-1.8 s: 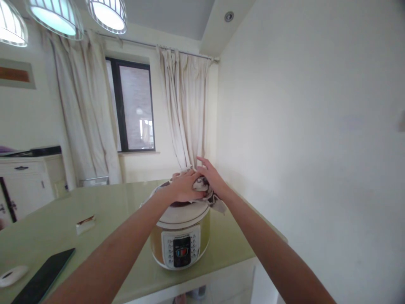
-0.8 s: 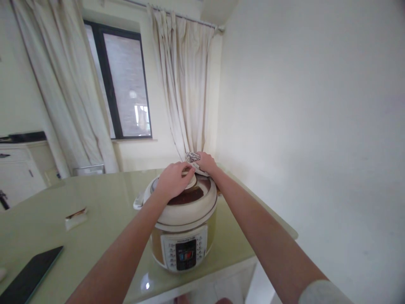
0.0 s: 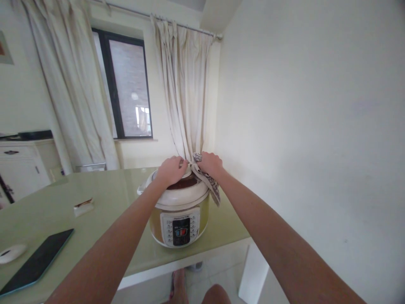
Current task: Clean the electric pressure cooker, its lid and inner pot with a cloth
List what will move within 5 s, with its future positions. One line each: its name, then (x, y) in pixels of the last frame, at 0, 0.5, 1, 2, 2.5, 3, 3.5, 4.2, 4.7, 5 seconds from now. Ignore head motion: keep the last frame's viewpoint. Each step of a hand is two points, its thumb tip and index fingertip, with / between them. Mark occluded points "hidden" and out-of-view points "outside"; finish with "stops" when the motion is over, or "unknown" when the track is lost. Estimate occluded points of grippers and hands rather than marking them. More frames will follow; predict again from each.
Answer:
beige and brown patterned cloth: (204, 175) (196, 165) (202, 184) (204, 173) (205, 173) (200, 164) (199, 202) (204, 191) (207, 184) (205, 181)
right hand: (199, 162)/(201, 159) (195, 160)/(200, 156) (193, 174)/(195, 165) (193, 166)/(198, 162) (195, 162)/(200, 159) (195, 161)/(198, 159) (197, 216)/(204, 197) unknown

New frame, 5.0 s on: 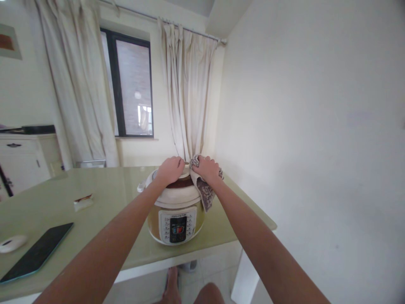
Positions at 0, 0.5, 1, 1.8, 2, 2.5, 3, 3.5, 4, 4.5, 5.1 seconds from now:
beige and brown patterned cloth: (204, 182) (200, 202) (199, 204) (197, 208) (193, 222) (201, 194) (199, 178) (201, 196) (203, 179) (202, 184) (202, 181)
right hand: (194, 166)/(199, 161) (194, 194)/(204, 185) unknown

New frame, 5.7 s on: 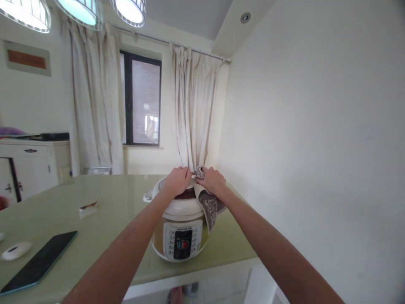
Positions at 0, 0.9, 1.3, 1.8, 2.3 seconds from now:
beige and brown patterned cloth: (207, 196) (212, 191) (219, 207) (221, 207) (220, 216)
right hand: (195, 179)/(202, 173) (206, 175)/(210, 169) (217, 194)/(223, 185) (213, 187)/(216, 180) (215, 192)/(221, 186)

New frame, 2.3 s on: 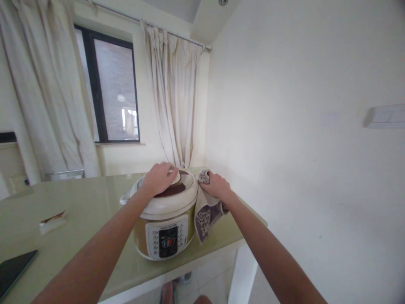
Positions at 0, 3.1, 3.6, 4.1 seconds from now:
beige and brown patterned cloth: (206, 207) (207, 202) (197, 212) (182, 227)
left hand: (177, 169)/(174, 170) (180, 170)/(175, 172) (181, 170)/(175, 171) (168, 158)/(174, 165)

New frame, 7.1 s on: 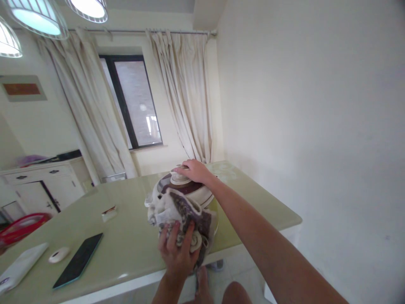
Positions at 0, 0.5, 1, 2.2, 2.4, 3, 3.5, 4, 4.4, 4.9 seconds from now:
beige and brown patterned cloth: (181, 220) (209, 234) (154, 209) (170, 208) (164, 205) stops
left hand: (194, 236)/(191, 224) (205, 254)/(215, 260) (163, 181)/(164, 178) (173, 188)/(170, 190) (169, 182)/(163, 181) (165, 174)/(168, 174) stops
right hand: (172, 171)/(182, 173) (173, 170)/(181, 172) (181, 156)/(179, 171) (188, 152)/(184, 169) (188, 152)/(182, 169) (187, 153)/(181, 168) (187, 153)/(181, 168) (186, 153)/(181, 168) (185, 154)/(181, 167) (183, 156)/(179, 167)

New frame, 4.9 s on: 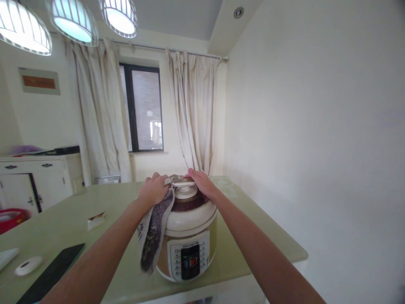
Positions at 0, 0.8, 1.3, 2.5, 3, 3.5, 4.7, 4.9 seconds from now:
beige and brown patterned cloth: (158, 219) (178, 224) (169, 208) (161, 191) (159, 191) (166, 205) (195, 171) (198, 172)
left hand: (168, 183)/(167, 183) (181, 226)/(184, 217) (168, 165)/(165, 161) (168, 188)/(164, 189) (171, 184)/(168, 186) (171, 210)/(169, 206) (192, 182)/(189, 183) (192, 182)/(188, 181)
right hand: (188, 168)/(181, 179) (184, 170)/(182, 181) (188, 169)/(186, 182) (183, 173)/(185, 183) (181, 179)/(179, 179) (187, 172)/(186, 172) (194, 172)/(198, 165) (194, 173)/(198, 167)

